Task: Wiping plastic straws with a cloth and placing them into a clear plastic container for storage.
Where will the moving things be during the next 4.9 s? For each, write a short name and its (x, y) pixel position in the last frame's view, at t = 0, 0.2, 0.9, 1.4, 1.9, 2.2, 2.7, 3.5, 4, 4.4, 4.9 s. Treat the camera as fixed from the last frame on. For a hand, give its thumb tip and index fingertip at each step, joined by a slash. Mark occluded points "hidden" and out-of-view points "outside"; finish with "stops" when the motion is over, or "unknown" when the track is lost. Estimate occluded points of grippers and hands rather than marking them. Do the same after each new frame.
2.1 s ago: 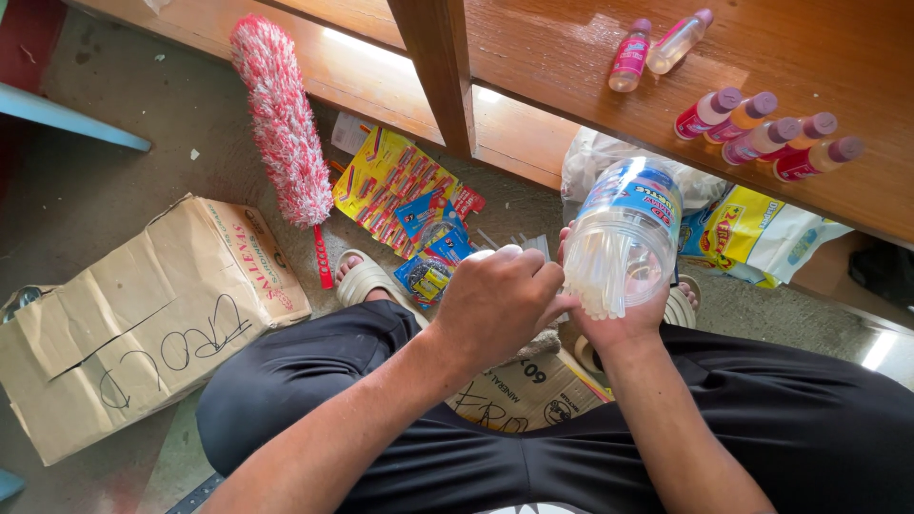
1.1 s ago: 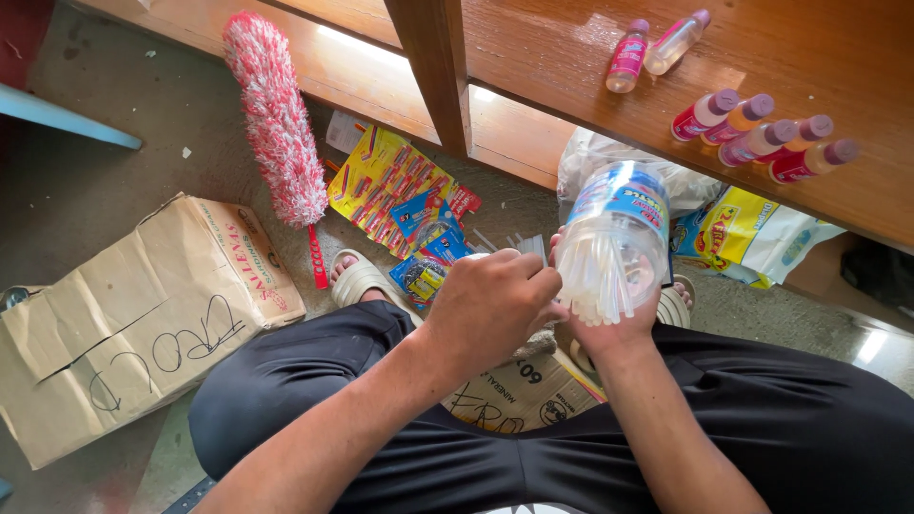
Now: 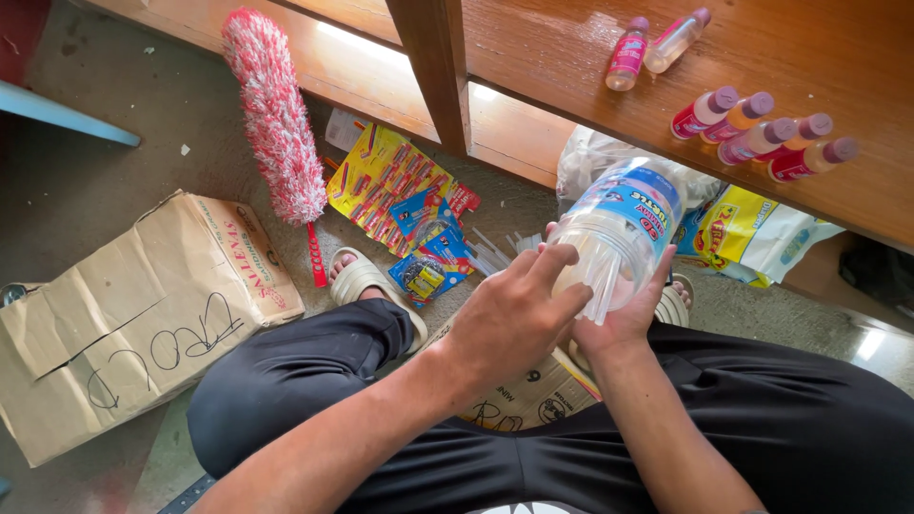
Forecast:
clear plastic jar with blue label: (621, 228) (622, 230) (607, 234) (615, 236) (610, 233) (610, 232) (611, 238) (522, 244) (503, 220) (501, 213) (504, 202)
left hand: (570, 314)/(576, 293) (577, 317)/(599, 290) (586, 333)/(590, 307) (591, 327)/(575, 304) (565, 301)/(567, 281) (587, 311)/(552, 300) (582, 287)/(564, 273) (492, 233)/(495, 228) (483, 229)/(479, 226) (483, 222)/(484, 228) (562, 325)/(539, 300)
right hand: (684, 245)/(583, 214) (685, 246)/(581, 215) (669, 248)/(568, 224) (675, 250)/(577, 222) (670, 250)/(585, 219) (675, 248)/(583, 219) (671, 248)/(590, 217) (646, 245)/(620, 232) (666, 250)/(635, 226) (631, 239)/(609, 228) (546, 268)/(560, 264)

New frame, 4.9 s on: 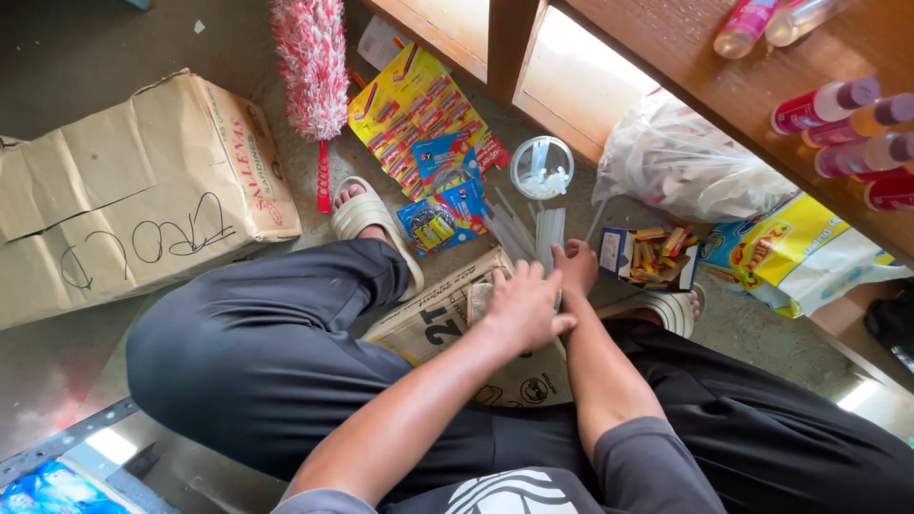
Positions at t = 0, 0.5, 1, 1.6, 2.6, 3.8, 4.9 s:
beige folded cloth: (483, 301) (500, 301) (455, 230) (469, 241) (469, 231) (530, 203) (570, 220)
bunch of translucent straws: (550, 236) (550, 236) (550, 236) (557, 236) (573, 229) (504, 329) (514, 299)
left hand: (565, 308)/(546, 278) (536, 310)/(541, 296) (505, 237)/(504, 223) (474, 247)/(478, 225) (474, 238)/(477, 215) (531, 153)/(533, 144) (585, 228)/(579, 192)
right hand: (552, 246)/(567, 245) (548, 247)/(558, 245) (548, 254)/(555, 250) (544, 255)/(576, 236) (563, 237)/(566, 236) (504, 304)/(511, 293) (590, 237)/(587, 233)

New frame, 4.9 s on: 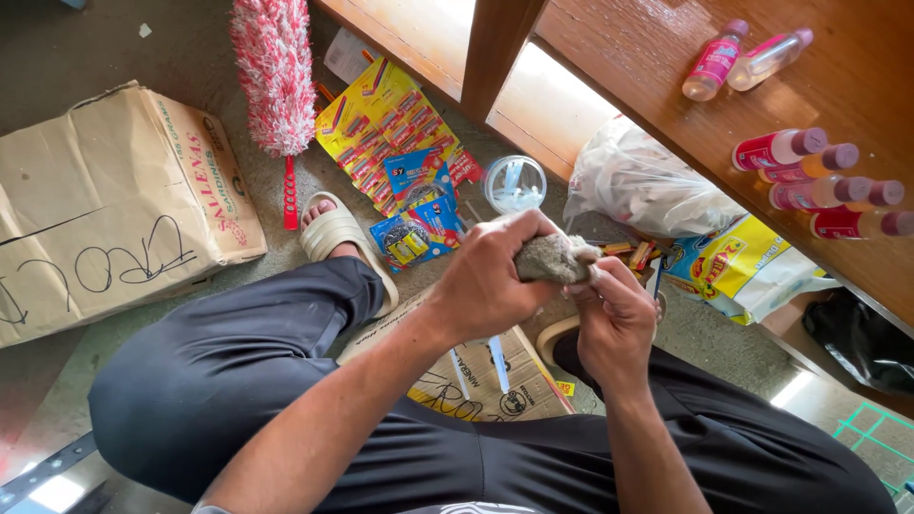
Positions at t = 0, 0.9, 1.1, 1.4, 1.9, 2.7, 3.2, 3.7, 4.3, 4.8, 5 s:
beige folded cloth: (550, 260) (544, 250) (522, 240) (526, 263) (542, 290) (522, 246) (560, 291) (563, 298) (517, 243) (554, 275) (554, 273)
curved translucent straw: (583, 274) (580, 279) (572, 283) (592, 284) (575, 292) (627, 296) (652, 288) (640, 275) (602, 297) stops
left hand: (568, 280)/(562, 244) (579, 274)/(552, 226) (565, 242)/(539, 205) (519, 201)/(541, 197) (556, 250)/(559, 255) (527, 217)/(530, 207) (588, 296)/(594, 259) (593, 307)/(601, 278) (545, 246)/(557, 207) (571, 305)/(573, 257) (571, 301)/(564, 259)
right hand: (570, 280)/(566, 275) (572, 289)/(568, 277) (589, 293)/(582, 279) (607, 281)/(592, 275) (574, 300)/(553, 301) (632, 280)/(642, 261) (728, 268)/(736, 256) (712, 264)/(723, 250) (607, 289)/(597, 277) (579, 297)/(572, 291) (579, 297)/(571, 288)

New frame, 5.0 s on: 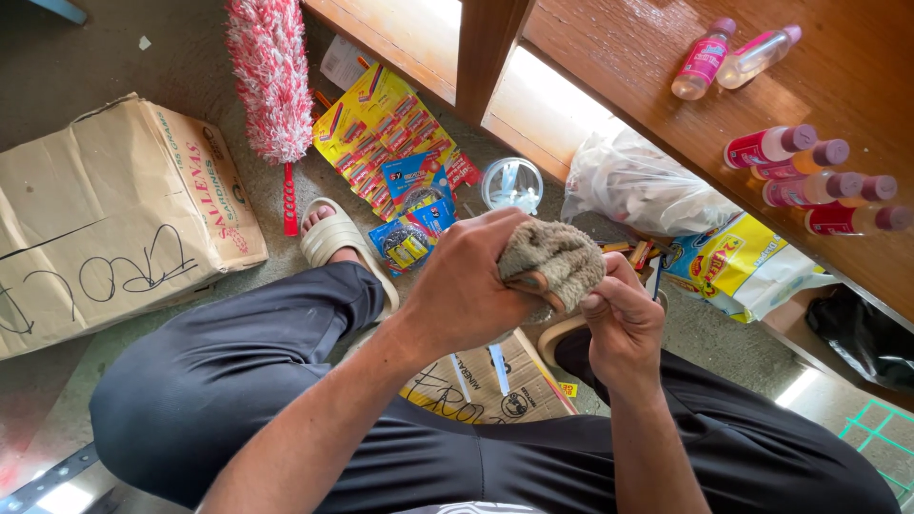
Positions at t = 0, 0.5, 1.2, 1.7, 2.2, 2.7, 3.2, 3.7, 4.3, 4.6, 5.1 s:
beige folded cloth: (547, 268) (524, 245) (464, 184) (483, 210) (541, 288) (531, 292) (536, 283) (496, 250) (536, 314) (533, 310) (549, 281)
curved translucent straw: (600, 288) (569, 307) (548, 314) (581, 299) (629, 277) (617, 273) (643, 278) (618, 309) (590, 321) (590, 318) (611, 314)
bunch of translucent straws: (500, 368) (500, 368) (500, 368) (465, 335) hidden hidden hidden (780, 363) hidden hidden outside
left hand: (565, 297)/(558, 253) (536, 265)/(534, 212) (473, 164)/(469, 127) (498, 183)/(488, 159) (565, 298)/(571, 273) (549, 282)/(556, 262) (551, 267)/(564, 254) (506, 226)/(511, 198) (555, 306)/(560, 287) (555, 302)/(557, 287) (561, 290)/(570, 263)
right hand: (577, 292)/(568, 283) (622, 314)/(603, 304) (521, 271)/(526, 275) (511, 283)/(516, 288) (597, 260)/(597, 237) (578, 260)/(581, 262) (601, 253)/(605, 248) (682, 260)/(664, 245) (583, 273)/(577, 270) (581, 271)/(580, 274) (655, 260)/(648, 260)

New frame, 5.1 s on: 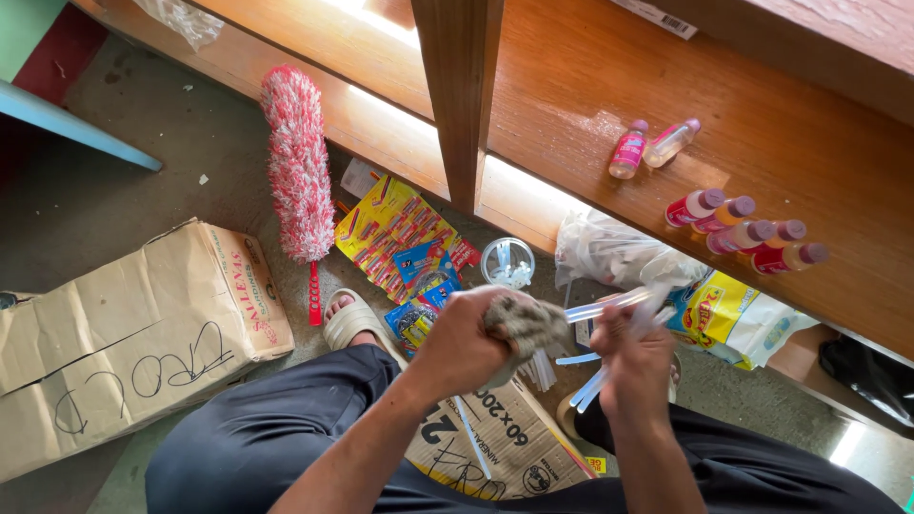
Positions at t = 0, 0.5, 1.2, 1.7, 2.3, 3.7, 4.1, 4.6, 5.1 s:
beige folded cloth: (523, 328) (509, 344) (494, 343) (497, 416) stops
curved translucent straw: (593, 357) (600, 355) (610, 352) hidden hidden (597, 346) (588, 350) (561, 365) hidden
bunch of translucent straws: (623, 340) (594, 340) (610, 340) (587, 330) (562, 337) (635, 353) (628, 345) (595, 351) (595, 352)
translucent plastic straw: hidden hidden hidden hidden hidden (488, 292) (448, 285) (492, 332) (532, 342)
left hand: (529, 334)/(534, 310) (526, 353)/(534, 320) (514, 326)/(502, 303) (542, 324)/(542, 308) (527, 324)/(537, 331) (438, 250)/(441, 248) (382, 222)/(398, 210) (512, 295)/(511, 290) (554, 355)/(562, 330)
right hand: (620, 303)/(617, 304) (565, 330)/(556, 322) (605, 314)/(599, 304) (553, 335)/(557, 327) (537, 339)/(538, 328) (654, 312)/(640, 313) (635, 310)/(624, 296) (570, 337)/(566, 322) (554, 355)/(563, 333)

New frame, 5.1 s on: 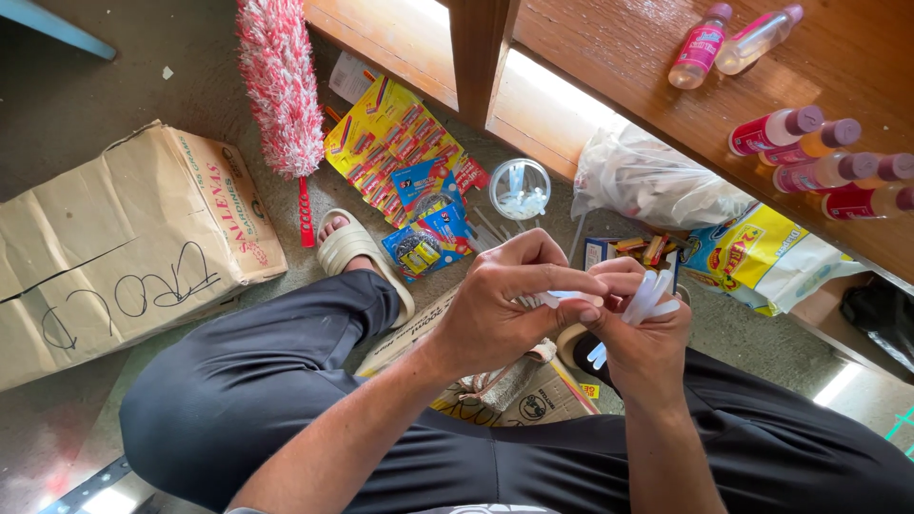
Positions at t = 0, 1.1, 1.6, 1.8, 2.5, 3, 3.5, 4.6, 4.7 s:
curved translucent straw: hidden (615, 312) (614, 312) (618, 314) (613, 314) (592, 319) hidden (640, 292) (652, 295)
bunch of translucent straws: (636, 311) (660, 304) (660, 302) (664, 304) (659, 304) (614, 296) (568, 283) (600, 262) (609, 254)
translucent plastic straw: (564, 297) (510, 208) (501, 181) (494, 174) (505, 182) hidden hidden hidden hidden
left hand: (590, 314)/(603, 286) (511, 180)/(500, 175) (506, 155)/(497, 152) (502, 155)/(494, 152) (519, 180)/(514, 157) (572, 230)/(574, 214) (563, 251)/(566, 242) (553, 235)/(557, 227) (509, 195)/(517, 186)
right hand: (583, 309)/(595, 284) (646, 268)/(629, 257) (644, 266)/(628, 255) (646, 268)/(631, 255) (647, 265)/(628, 254) (613, 277)/(592, 244) (602, 279)/(561, 270) (653, 269)/(647, 258) (702, 266)/(689, 259)

